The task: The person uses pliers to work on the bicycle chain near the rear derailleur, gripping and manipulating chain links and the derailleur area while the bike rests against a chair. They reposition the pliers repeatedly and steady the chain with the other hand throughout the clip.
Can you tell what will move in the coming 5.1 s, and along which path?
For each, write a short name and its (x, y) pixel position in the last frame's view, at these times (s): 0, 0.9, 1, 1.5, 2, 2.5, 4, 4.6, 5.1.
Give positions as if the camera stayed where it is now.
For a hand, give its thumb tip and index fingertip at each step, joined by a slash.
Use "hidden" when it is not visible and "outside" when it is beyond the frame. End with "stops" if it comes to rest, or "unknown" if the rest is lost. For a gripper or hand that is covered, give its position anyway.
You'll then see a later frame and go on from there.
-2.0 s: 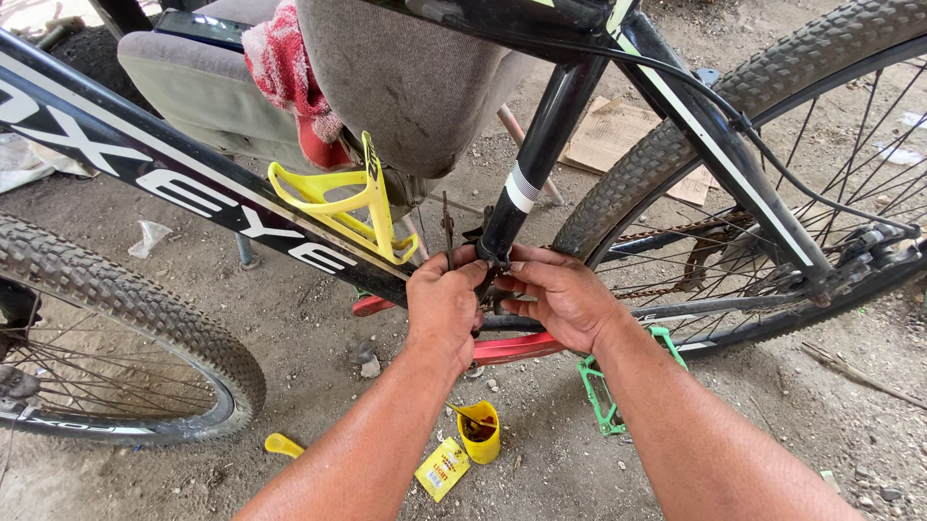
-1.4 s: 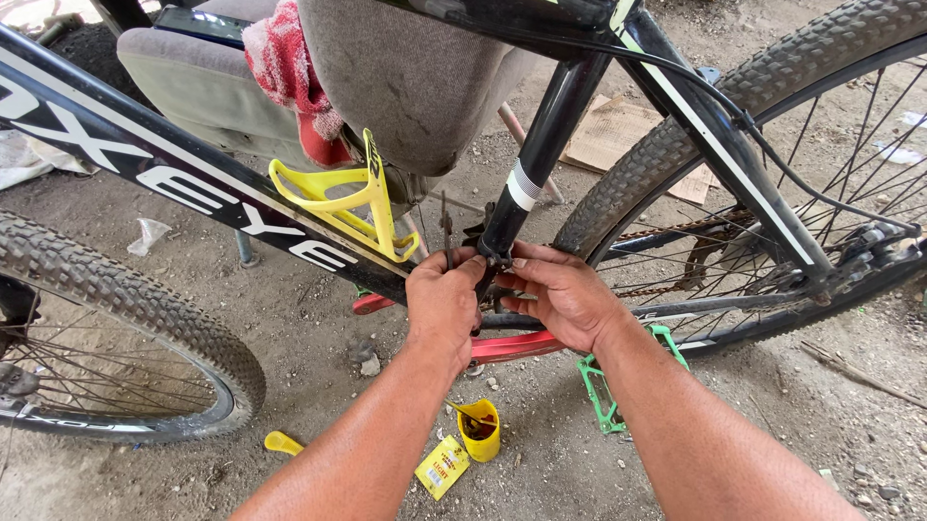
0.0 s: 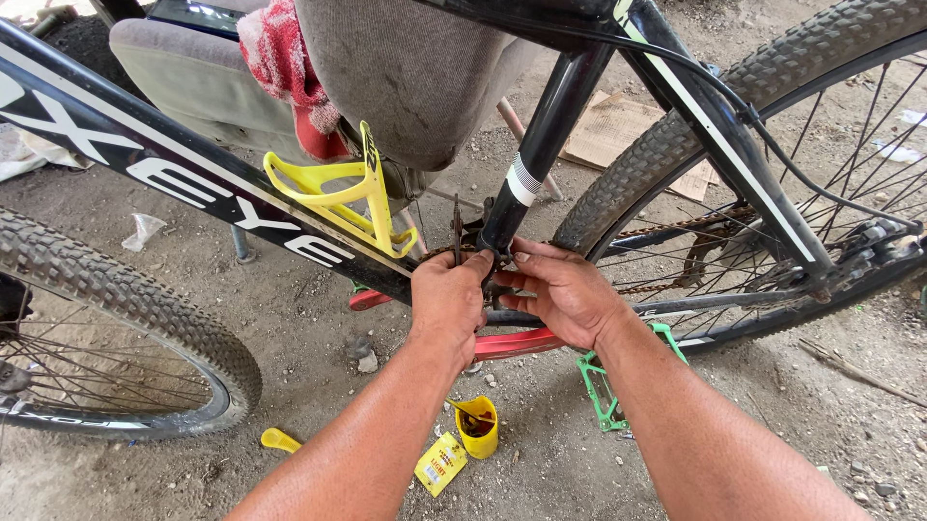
rusty metal pliers: (458, 253) (458, 253) (457, 254) (457, 253) (458, 246) (458, 249) (450, 241) (457, 253) (477, 300)
left hand: (489, 251)/(487, 264) (487, 252)/(488, 269) (488, 250)/(488, 268) (491, 256)/(490, 263) (494, 255)/(490, 260) (493, 249)/(493, 256) (462, 243)/(478, 266) (452, 266)/(455, 263) (457, 295)/(457, 307)

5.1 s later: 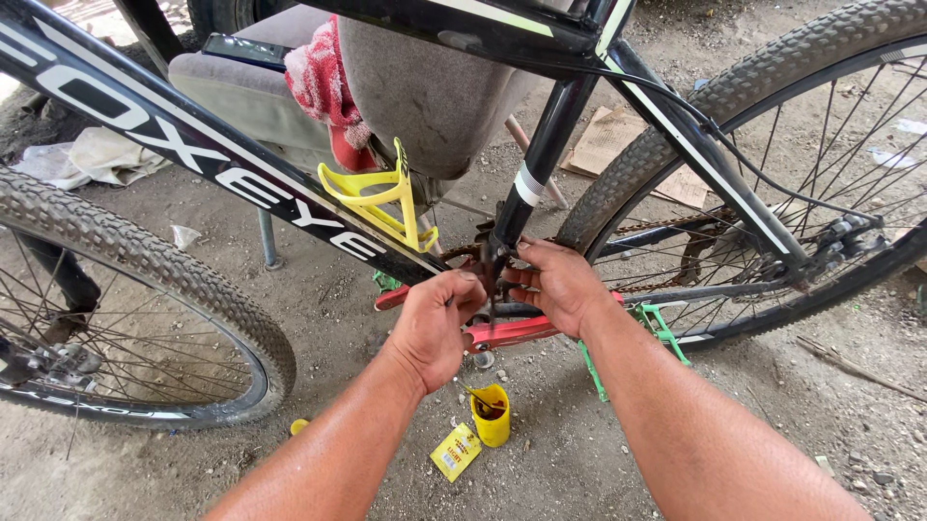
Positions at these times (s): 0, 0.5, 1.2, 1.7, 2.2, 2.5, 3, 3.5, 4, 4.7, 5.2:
rusty metal pliers: (487, 284) (523, 294) (497, 302) (481, 302) (482, 299) (476, 291) (469, 286) (470, 287) (469, 284) stops
left hand: (469, 280)/(470, 290) (521, 299)/(533, 304) (499, 302)/(506, 308) (476, 293)/(479, 306) (478, 277)/(487, 290) (461, 275)/(479, 283) (451, 267)/(468, 282) (457, 268)/(481, 276) (455, 270)/(481, 279) (454, 269)/(478, 276) (468, 295)/(462, 308)

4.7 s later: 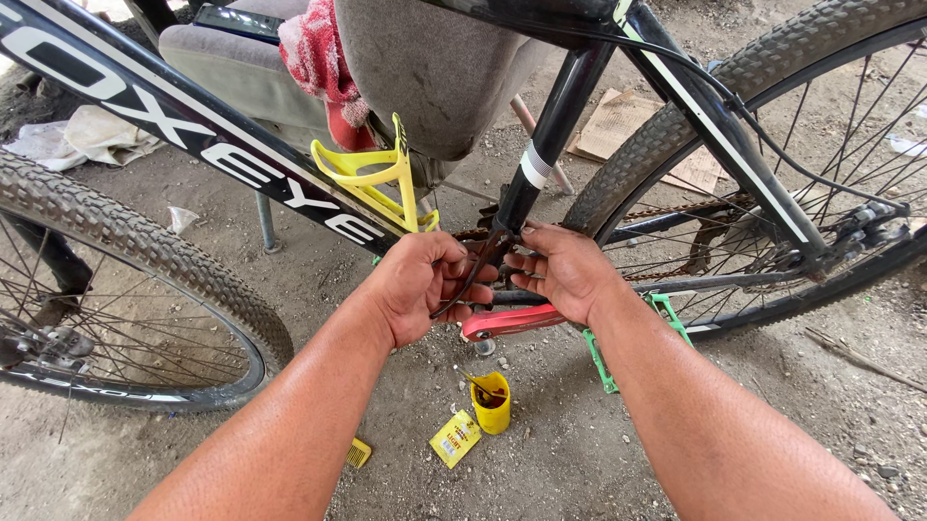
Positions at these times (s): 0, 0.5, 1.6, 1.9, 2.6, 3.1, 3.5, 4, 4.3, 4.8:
rusty metal pliers: (475, 269) (470, 265) (468, 269) (470, 269) (470, 262) (464, 263) (460, 267) (458, 262) (450, 263) (481, 273)
left hand: (458, 255)/(483, 262) (472, 282)/(466, 295) (457, 266)/(457, 275) (459, 267)/(455, 277) (467, 284)/(459, 295) (465, 265)/(474, 276) (433, 260)/(430, 278) (428, 258)/(421, 273) (428, 252)/(430, 265) (476, 261)/(491, 281)

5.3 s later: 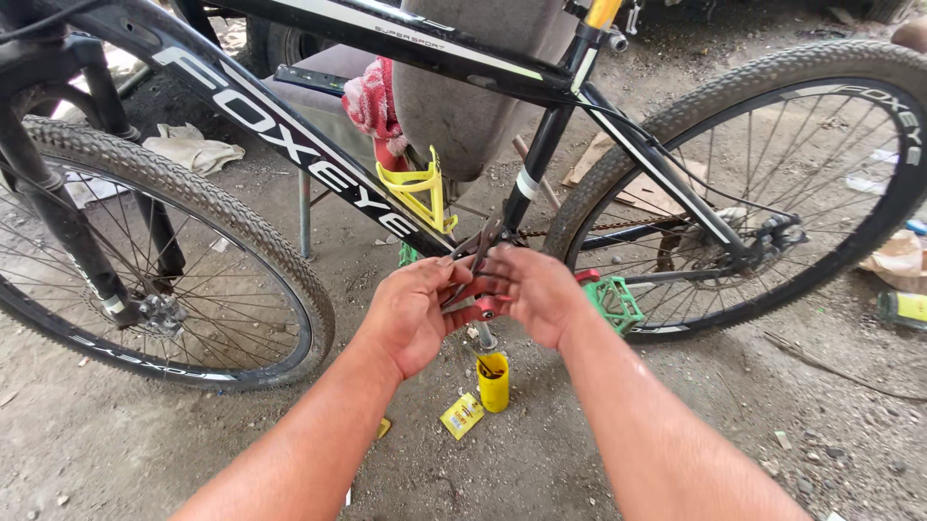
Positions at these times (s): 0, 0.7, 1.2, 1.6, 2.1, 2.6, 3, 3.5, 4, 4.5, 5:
rusty metal pliers: (475, 263) (487, 273) (471, 261) (457, 279) (469, 277) (481, 259) (479, 259) (461, 265) (465, 271) (469, 274) (480, 270)
left hand: (447, 263)/(461, 277) (485, 282)/(495, 290) (468, 274)/(474, 287) (474, 297)/(473, 288) (479, 287)/(482, 289) (494, 280)/(489, 277) (494, 275)/(493, 276) (476, 270)/(475, 272) (486, 287)/(485, 284) (494, 288)/(483, 285) (496, 287)/(492, 283)
right hand: (501, 252)/(485, 259) (481, 287)/(476, 291) (477, 288)/(468, 288) (547, 233)/(522, 241) (540, 218)/(490, 237) (544, 219)/(487, 229) (549, 214)/(484, 224) (550, 218)/(492, 229) (539, 213)/(490, 226) (545, 218)/(495, 230) (543, 211)/(490, 227)

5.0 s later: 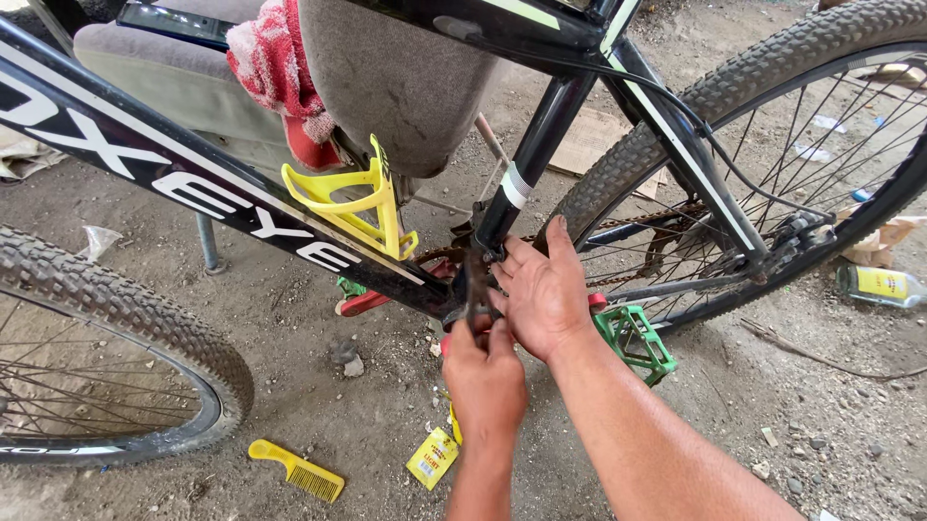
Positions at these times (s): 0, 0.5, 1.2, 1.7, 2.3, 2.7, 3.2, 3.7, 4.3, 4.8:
rusty metal pliers: (477, 297) (459, 305) (470, 295) (482, 295) (462, 297) (439, 281) (424, 284) (453, 289) (445, 281) (445, 286)
left hand: (500, 321)/(493, 313) (489, 323)/(484, 318) (497, 323)/(496, 320) (504, 328)/(506, 328) (491, 329)/(484, 312) (411, 326)/(438, 320) (441, 316)/(434, 324) (466, 303)/(455, 289) (456, 289)/(461, 275) (446, 306)/(459, 302)
right hand: (560, 217)/(482, 232) (557, 221)/(490, 235) (557, 219)/(487, 235) (556, 218)/(483, 233) (558, 223)/(493, 236) (539, 233)/(496, 238) (522, 240)/(495, 246) (516, 256)/(499, 263) (515, 269)/(505, 276) (518, 254)/(507, 249)

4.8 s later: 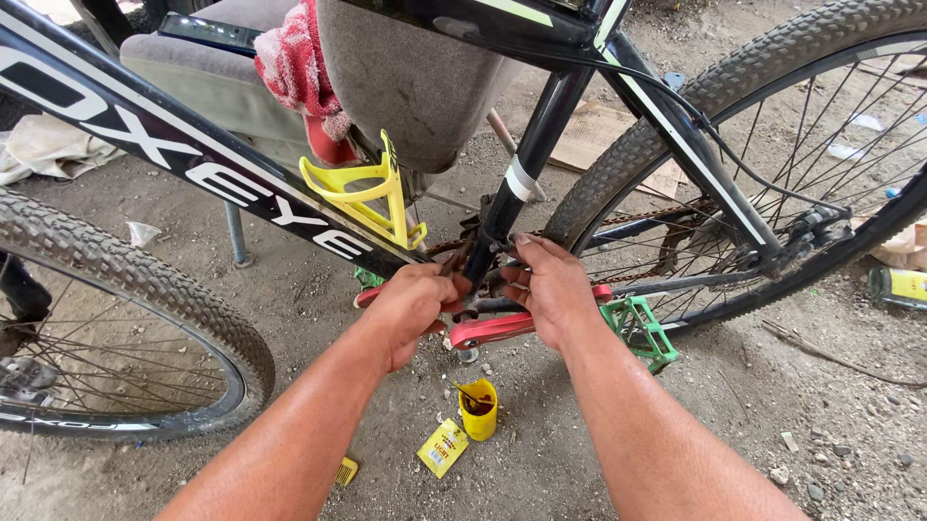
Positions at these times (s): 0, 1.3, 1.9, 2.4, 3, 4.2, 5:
left hand: (453, 291)/(466, 288) (444, 269)/(457, 284) (464, 284)/(451, 288) (440, 273)/(441, 293) (457, 279)/(455, 300) (458, 284)/(451, 300) (450, 263)/(454, 283)

